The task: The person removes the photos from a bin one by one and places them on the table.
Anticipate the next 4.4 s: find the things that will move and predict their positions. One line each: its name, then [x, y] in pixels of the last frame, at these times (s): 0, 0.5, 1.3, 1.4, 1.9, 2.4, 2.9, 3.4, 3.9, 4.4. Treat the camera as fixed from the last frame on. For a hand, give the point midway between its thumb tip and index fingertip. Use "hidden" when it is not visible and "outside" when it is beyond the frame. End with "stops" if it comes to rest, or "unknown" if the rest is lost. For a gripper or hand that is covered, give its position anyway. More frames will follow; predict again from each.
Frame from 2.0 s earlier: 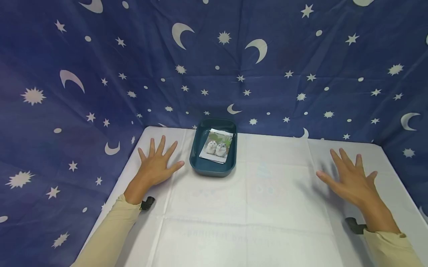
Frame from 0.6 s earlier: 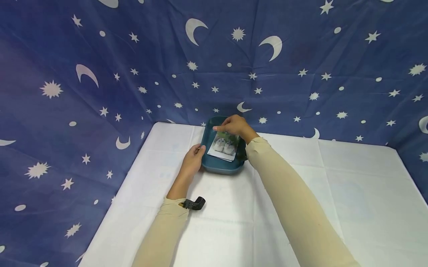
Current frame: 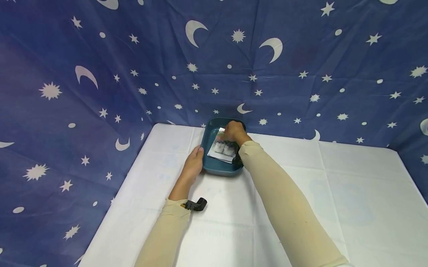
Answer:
photo of two white hamsters: [224, 148] [224, 156] [224, 156] [223, 154] [242, 140] [264, 143] [269, 153] stops
right hand: [221, 138] [218, 144] [218, 143] [220, 141] [243, 125] [264, 129] [266, 139] [265, 138] [260, 129] [226, 124]

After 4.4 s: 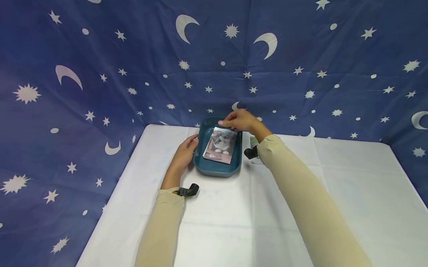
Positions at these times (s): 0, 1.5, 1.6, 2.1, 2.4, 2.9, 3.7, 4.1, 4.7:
photo of gray-and-white kitten on pink: [220, 145] [218, 153] [218, 153] [219, 155] [218, 154] [215, 152] [241, 134] [283, 142] [300, 150]
right hand: [221, 124] [212, 142] [212, 143] [215, 146] [213, 144] [212, 140] [236, 116] [276, 124] [293, 133]

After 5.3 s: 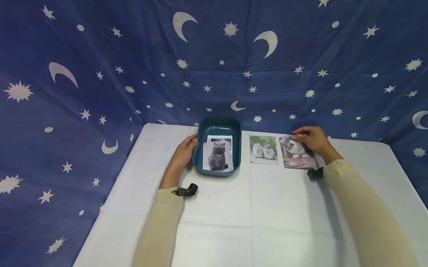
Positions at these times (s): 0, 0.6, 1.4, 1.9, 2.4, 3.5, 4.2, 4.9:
photo of sitting gray cat: [217, 156] [217, 156] [217, 156] [217, 156] [217, 156] [217, 157] [218, 155] [248, 143]
right hand: [291, 135] [291, 134] [289, 135] [270, 124] [222, 118] [209, 144] [212, 140] [252, 128]

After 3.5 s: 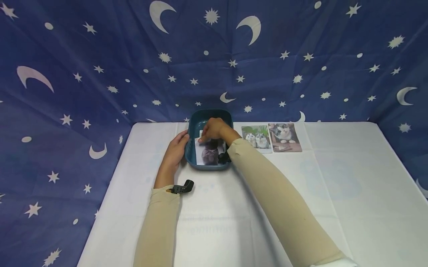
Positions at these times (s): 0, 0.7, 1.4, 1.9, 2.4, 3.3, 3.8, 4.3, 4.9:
photo of sitting gray cat: [210, 152] [210, 149] [238, 135] [258, 167] [258, 175] stops
right hand: [200, 140] [203, 135] [242, 119] [260, 150] [261, 160] [257, 148] [211, 130] [198, 133] [200, 139]

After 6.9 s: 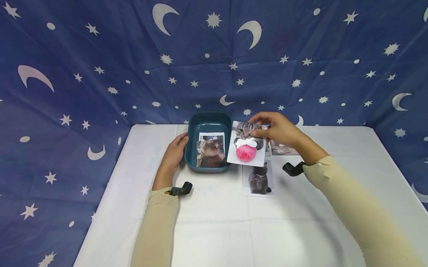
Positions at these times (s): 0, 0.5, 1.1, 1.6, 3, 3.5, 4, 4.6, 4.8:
photo of tabby cat with pink ball: [247, 143] [294, 169] [293, 177] [292, 177] [289, 173] stops
dark brown animal photo: [211, 151] [211, 151] [211, 151] [211, 151] [211, 151] [211, 153] [210, 154] [210, 151] [216, 142]
right hand: [248, 130] [293, 153] [291, 162] [295, 159] [196, 135] [199, 143] [198, 143] [203, 135] [217, 124]

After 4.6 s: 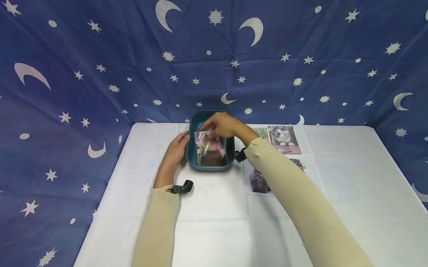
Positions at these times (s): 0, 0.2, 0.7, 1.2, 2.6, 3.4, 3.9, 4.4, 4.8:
dark brown animal photo: [211, 149] [218, 140] [290, 151] [327, 171] stops
right hand: [204, 133] [218, 122] [287, 131] [322, 153] [294, 139] [212, 122] [196, 127] [202, 137] [200, 139]

